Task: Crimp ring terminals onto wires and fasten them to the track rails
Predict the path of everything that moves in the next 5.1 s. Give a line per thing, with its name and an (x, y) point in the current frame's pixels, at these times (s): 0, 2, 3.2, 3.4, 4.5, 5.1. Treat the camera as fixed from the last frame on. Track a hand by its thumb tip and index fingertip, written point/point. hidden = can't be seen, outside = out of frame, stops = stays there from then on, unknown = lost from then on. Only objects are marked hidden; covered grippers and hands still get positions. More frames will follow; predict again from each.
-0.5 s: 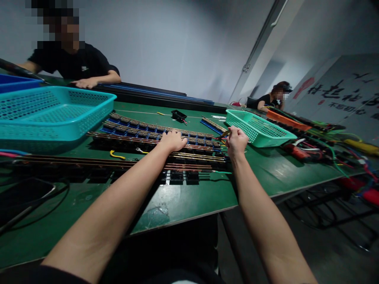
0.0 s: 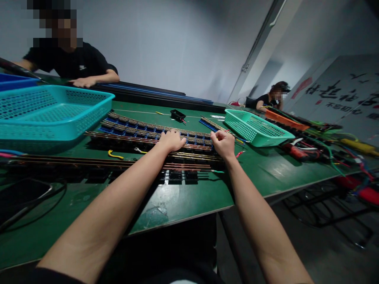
yellow and black pliers: hidden (233, 143) (231, 143) (233, 142) (222, 155) (225, 159)
right hand: (212, 133)/(215, 142) (243, 135)/(237, 134) (241, 133)/(233, 140) (246, 132)/(236, 135) (225, 151)/(223, 160) (230, 153)/(226, 158)

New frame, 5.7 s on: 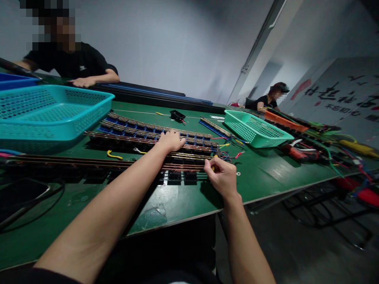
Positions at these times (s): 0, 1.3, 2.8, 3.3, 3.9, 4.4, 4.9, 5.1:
yellow and black pliers: (213, 165) (231, 165) (228, 174) (242, 171) (249, 192) (232, 188) (223, 187) (231, 188)
right hand: (206, 163)/(209, 172) (247, 162)/(244, 165) (221, 170)/(226, 177) (265, 167)/(259, 172) (281, 195)/(274, 194) (247, 185)/(243, 190) (221, 200)/(225, 206) (242, 187)/(242, 193)

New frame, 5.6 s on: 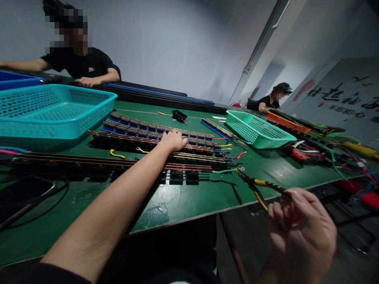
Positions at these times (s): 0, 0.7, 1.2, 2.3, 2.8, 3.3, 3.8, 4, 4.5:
yellow and black pliers: (261, 189) (230, 138) (227, 138) (223, 143) (230, 138) (237, 146) (232, 147) hidden hidden
right hand: (292, 194)/(290, 192) (238, 128)/(239, 131) (233, 131)/(233, 134) (226, 132)/(225, 138) (238, 128)/(236, 132) (249, 137)/(244, 138) (237, 137)/(234, 143) (222, 141)/(224, 151) (224, 140)/(224, 148)

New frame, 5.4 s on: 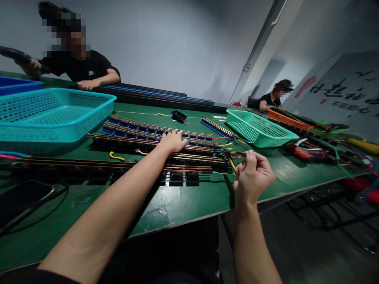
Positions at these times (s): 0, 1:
right hand: (251, 150)/(246, 155) (233, 155)/(231, 160)

